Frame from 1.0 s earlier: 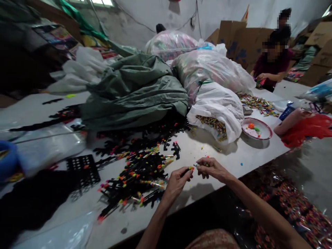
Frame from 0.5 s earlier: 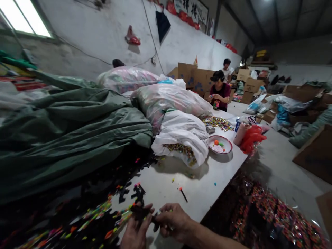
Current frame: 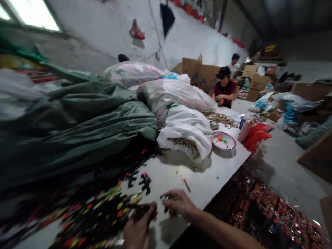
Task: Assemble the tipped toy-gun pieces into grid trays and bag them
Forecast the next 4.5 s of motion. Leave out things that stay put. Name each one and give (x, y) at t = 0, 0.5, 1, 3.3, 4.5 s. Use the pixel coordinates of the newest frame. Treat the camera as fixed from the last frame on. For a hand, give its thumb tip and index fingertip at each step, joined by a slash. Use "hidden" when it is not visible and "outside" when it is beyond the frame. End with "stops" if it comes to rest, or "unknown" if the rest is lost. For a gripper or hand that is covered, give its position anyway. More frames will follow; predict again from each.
small colorful candy tube: (168, 198) (172, 202) (169, 207) hidden hidden
right hand: (163, 202)/(162, 199) (165, 210)/(164, 207) (164, 212)/(160, 212) (176, 196)/(177, 195) (172, 192)/(170, 192)

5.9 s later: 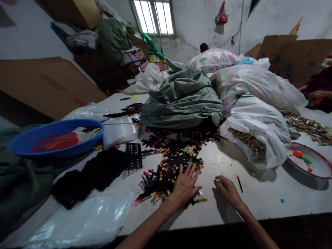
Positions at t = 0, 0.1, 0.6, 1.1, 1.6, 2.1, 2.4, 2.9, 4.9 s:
black toy gun: hidden hidden hidden (207, 162) (217, 184) (217, 187) (216, 190) hidden hidden
small colorful candy tube: (218, 180) (220, 181) (218, 175) (221, 178) (226, 182) (225, 184) (223, 189) hidden hidden
left hand: (203, 187)/(202, 171) (194, 181)/(196, 170) (197, 145)/(198, 143) (213, 157)/(212, 163) (221, 186)/(221, 191) (219, 187)/(221, 187) (219, 193)/(221, 194) (185, 192)/(187, 179) unknown

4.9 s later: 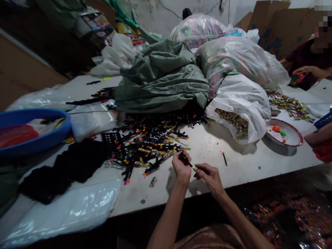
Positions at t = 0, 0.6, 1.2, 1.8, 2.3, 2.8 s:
black toy gun: hidden (180, 161) (165, 156) hidden hidden hidden
small colorful candy tube: (197, 169) (193, 171) (181, 162) hidden hidden hidden
right hand: (197, 170)/(194, 167) (195, 174)/(189, 170) (187, 162)/(186, 154) (193, 143)/(191, 142) (177, 145)/(175, 143) (210, 125)/(208, 126)

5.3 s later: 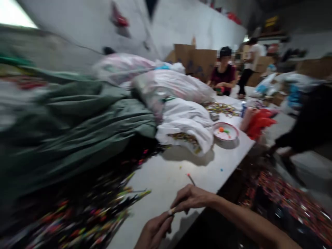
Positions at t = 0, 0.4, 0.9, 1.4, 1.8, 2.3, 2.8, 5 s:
black toy gun: hidden (164, 229) (141, 228) hidden hidden hidden hidden hidden
small colorful candy tube: (172, 211) (167, 225) (155, 214) hidden hidden hidden hidden hidden
left hand: (171, 220)/(172, 232) (169, 228)/(168, 246) (145, 226)/(147, 230) (140, 199)/(143, 191) (149, 181)/(151, 174) unknown
right hand: (173, 214)/(170, 213) (170, 227)/(171, 234) (162, 209)/(158, 208) (149, 186)/(149, 187) (198, 168)/(196, 167) unknown

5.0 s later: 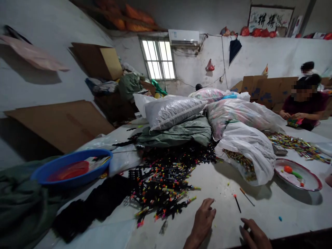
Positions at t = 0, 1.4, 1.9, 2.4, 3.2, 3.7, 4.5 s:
black toy gun: hidden hidden (208, 166) (206, 166) (205, 209) (209, 204) (207, 209)
small colorful candy tube: hidden hidden hidden hidden (215, 190) (215, 198) (213, 204)
left hand: (214, 210)/(216, 201) (197, 160)/(200, 154) (204, 166)/(207, 165) (203, 164)/(205, 166) (211, 198)/(210, 191) (213, 205)/(217, 207) (213, 212)/(214, 219)
right hand: (241, 226)/(239, 220) (224, 200)/(221, 195) (232, 165)/(231, 162) unknown

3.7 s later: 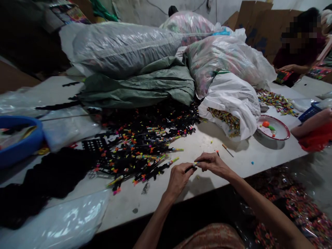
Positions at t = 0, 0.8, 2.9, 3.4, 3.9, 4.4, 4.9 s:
left hand: (195, 169)/(198, 169) (194, 175)/(195, 180) unknown

